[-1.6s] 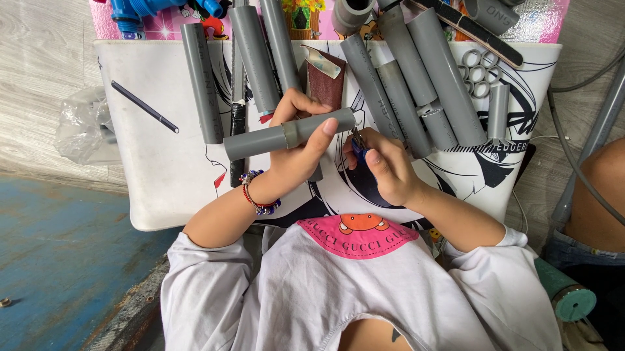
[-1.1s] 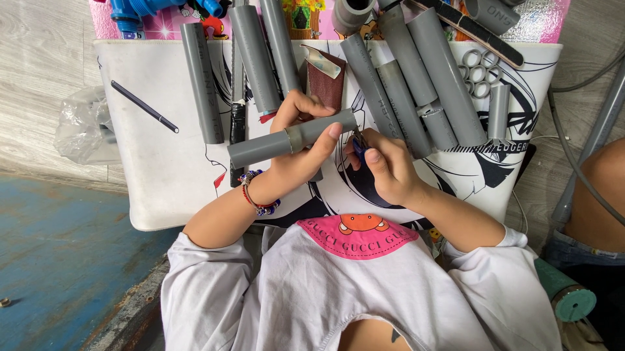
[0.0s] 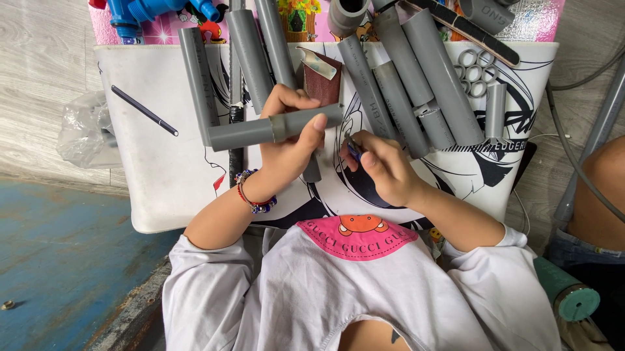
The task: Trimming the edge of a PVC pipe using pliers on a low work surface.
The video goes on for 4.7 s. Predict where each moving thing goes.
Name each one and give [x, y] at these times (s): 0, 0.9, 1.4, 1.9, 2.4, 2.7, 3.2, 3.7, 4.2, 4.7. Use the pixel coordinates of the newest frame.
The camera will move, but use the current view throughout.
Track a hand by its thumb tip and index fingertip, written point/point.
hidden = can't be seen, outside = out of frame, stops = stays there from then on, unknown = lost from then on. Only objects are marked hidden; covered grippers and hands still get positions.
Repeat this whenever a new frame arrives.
grey PVC pipe with a joint collar: [276, 128] [286, 145] [288, 148] [288, 147] [291, 147] [292, 143] [291, 132] [290, 135] [291, 140] [290, 146]
left hand: [322, 117]/[317, 109] [332, 131]/[322, 119] [335, 132]/[325, 120] [335, 130]/[325, 119] [336, 127]/[328, 117] [338, 121]/[330, 111] [339, 111]/[330, 102] [335, 124]/[328, 112] [339, 127]/[330, 111] [336, 131]/[329, 116]
right hand: [365, 149]/[343, 158] [369, 154]/[346, 161] [369, 152]/[346, 160] [366, 151]/[346, 159] [367, 147]/[352, 160] [368, 140]/[354, 160] [370, 135]/[354, 164] [371, 146]/[342, 152] stops

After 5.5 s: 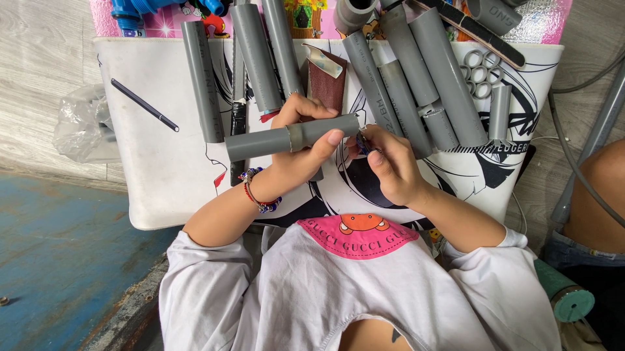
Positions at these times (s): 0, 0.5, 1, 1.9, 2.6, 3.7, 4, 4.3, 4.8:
left hand: [338, 129]/[331, 113] [341, 129]/[332, 115] [338, 130]/[330, 116] [340, 126]/[332, 115] [342, 131]/[332, 118] [341, 129]/[332, 116] [342, 119]/[331, 111] [333, 114]/[325, 106] [340, 123]/[329, 113]

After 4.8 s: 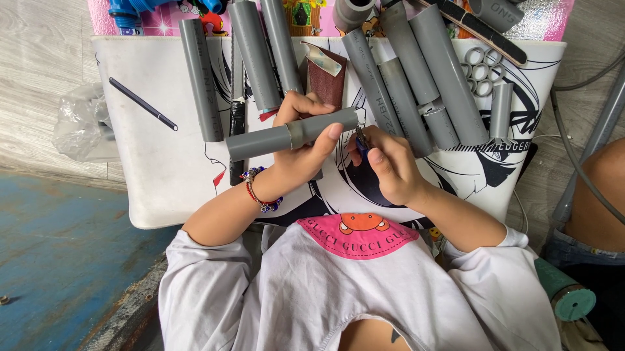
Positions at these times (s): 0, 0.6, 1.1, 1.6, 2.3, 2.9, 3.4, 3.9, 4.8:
right hand: [375, 148]/[348, 152] [375, 148]/[350, 154] [370, 142]/[357, 163] [376, 145]/[350, 154] [376, 147]/[348, 152] [374, 144]/[351, 156] [374, 143]/[354, 154] [375, 135]/[353, 158] [378, 144]/[350, 155]

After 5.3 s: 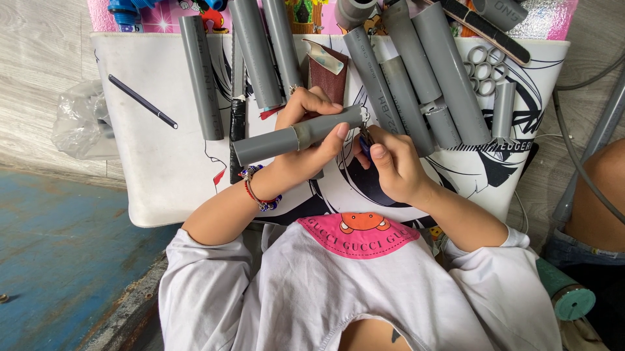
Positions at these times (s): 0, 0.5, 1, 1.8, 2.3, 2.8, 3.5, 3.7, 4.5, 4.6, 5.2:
grey PVC pipe with a joint collar: [299, 136] [295, 128] [297, 133] [299, 138] [300, 141] [300, 137] [300, 144] [300, 146] [304, 143] [307, 149] [305, 144]
blue-handled pliers: [365, 142] [366, 144] [367, 143] [366, 144] [366, 143] [368, 146] [368, 146] [368, 145] [376, 146] stops
left hand: [346, 122]/[339, 109] [342, 119]/[333, 105] [347, 125]/[338, 109] [348, 122]/[339, 109] [345, 126]/[337, 111] [347, 134]/[339, 113] [349, 135]/[341, 119] [349, 135]/[340, 119] [351, 141]/[348, 122] [353, 146]/[352, 131] [348, 139]/[347, 120]
right hand: [378, 141]/[355, 155] [380, 139]/[355, 159] [380, 145]/[351, 152] [378, 140]/[355, 160] [380, 138]/[353, 155] [383, 149]/[352, 155] [380, 148]/[356, 160] [377, 147]/[358, 159] [381, 153]/[357, 148] stops

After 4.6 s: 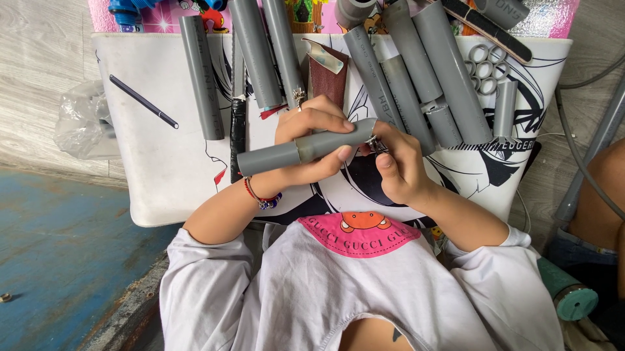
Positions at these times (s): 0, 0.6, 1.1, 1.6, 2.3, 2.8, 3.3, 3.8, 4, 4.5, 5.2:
grey PVC pipe with a joint collar: [306, 148] [304, 143] [302, 137] [306, 144] [308, 138] [299, 122] [304, 133] [301, 127] [291, 124] [293, 116] [293, 134]
left hand: [352, 146]/[351, 130] [346, 138]/[346, 119] [343, 133]/[344, 113] [350, 142]/[349, 122] [351, 121]/[349, 110] [345, 108]/[340, 99] [349, 121]/[346, 107] [346, 111]/[343, 103] [340, 118]/[336, 101] [326, 115]/[335, 103] [336, 135]/[337, 116]
right hand: [378, 155]/[352, 146] [379, 154]/[361, 155] [378, 157]/[362, 157] [380, 155]/[360, 156] [380, 133]/[364, 156] [377, 129]/[352, 160] [375, 142]/[353, 152] [379, 135]/[360, 168] [374, 150]/[353, 162] [382, 163]/[365, 125] [375, 166]/[359, 133]

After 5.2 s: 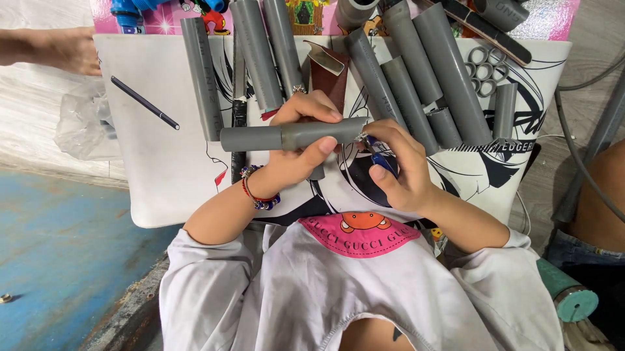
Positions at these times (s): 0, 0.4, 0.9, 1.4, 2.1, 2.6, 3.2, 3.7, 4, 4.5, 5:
grey PVC pipe with a joint collar: [293, 136] [294, 140] [294, 137] [320, 146] [308, 137] stops
blue-handled pliers: [378, 155] [376, 155] [377, 151] [375, 140] [378, 144] [377, 150] [380, 146] [378, 142] stops
left hand: [335, 136]/[337, 117] [340, 139]/[339, 120] [342, 135]/[341, 116] [357, 126]/[358, 114] [351, 135]/[347, 113] [350, 135]/[348, 114] [351, 131]/[349, 110] [349, 131]/[346, 110] [351, 132]/[347, 111] [349, 129]/[343, 112] [350, 123]/[350, 106]
right hand: [374, 166]/[358, 135] [372, 165]/[356, 140] [374, 158]/[358, 150] [383, 127]/[371, 156] [388, 152]/[355, 142] [385, 156]/[357, 150] [392, 150]/[359, 153] [386, 148]/[360, 138] [384, 150]/[360, 137] [383, 150]/[365, 152] [384, 137]/[370, 159]

